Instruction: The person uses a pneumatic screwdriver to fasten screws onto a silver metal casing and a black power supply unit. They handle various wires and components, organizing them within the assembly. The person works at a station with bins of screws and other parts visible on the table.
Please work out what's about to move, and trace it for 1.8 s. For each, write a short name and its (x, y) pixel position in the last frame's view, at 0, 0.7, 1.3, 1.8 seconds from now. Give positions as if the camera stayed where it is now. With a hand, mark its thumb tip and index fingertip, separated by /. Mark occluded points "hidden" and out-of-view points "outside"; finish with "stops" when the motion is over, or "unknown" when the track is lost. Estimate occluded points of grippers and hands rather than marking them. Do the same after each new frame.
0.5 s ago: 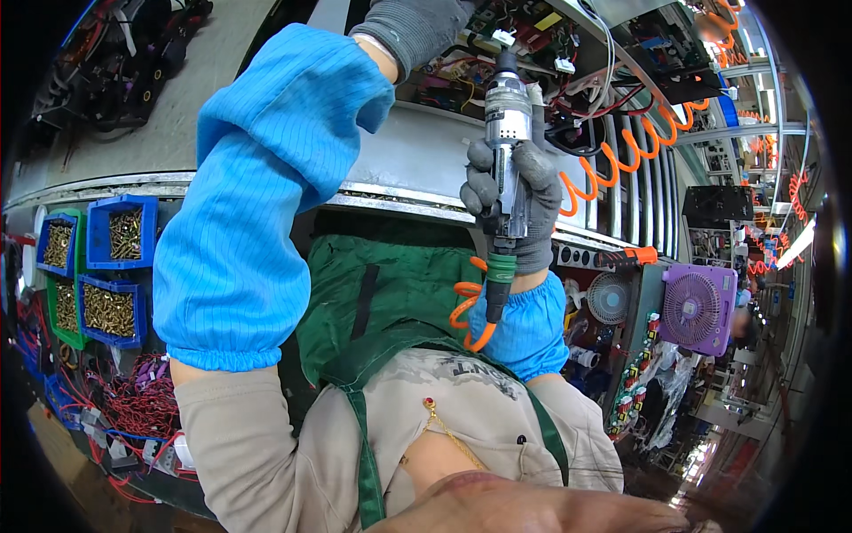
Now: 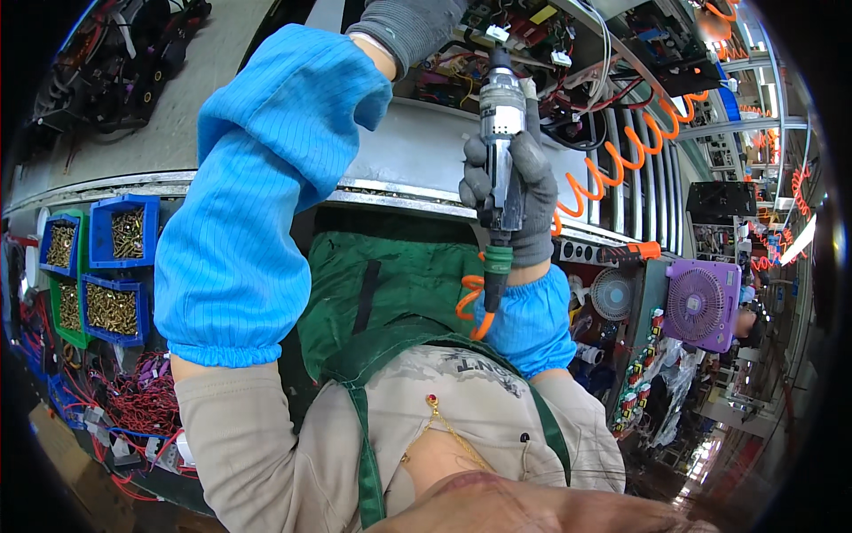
silver pneumatic screwdriver with orange coiled hose: (501, 160) (477, 217) (476, 235) (480, 238)
left hand: (447, 15)/(433, 21) (373, 115)/(375, 107) (414, 87)/(429, 90) (434, 89)/(439, 95)
right hand: (527, 145)/(524, 97) (478, 233)/(490, 161) (480, 263)/(476, 185) (487, 269)/(480, 187)

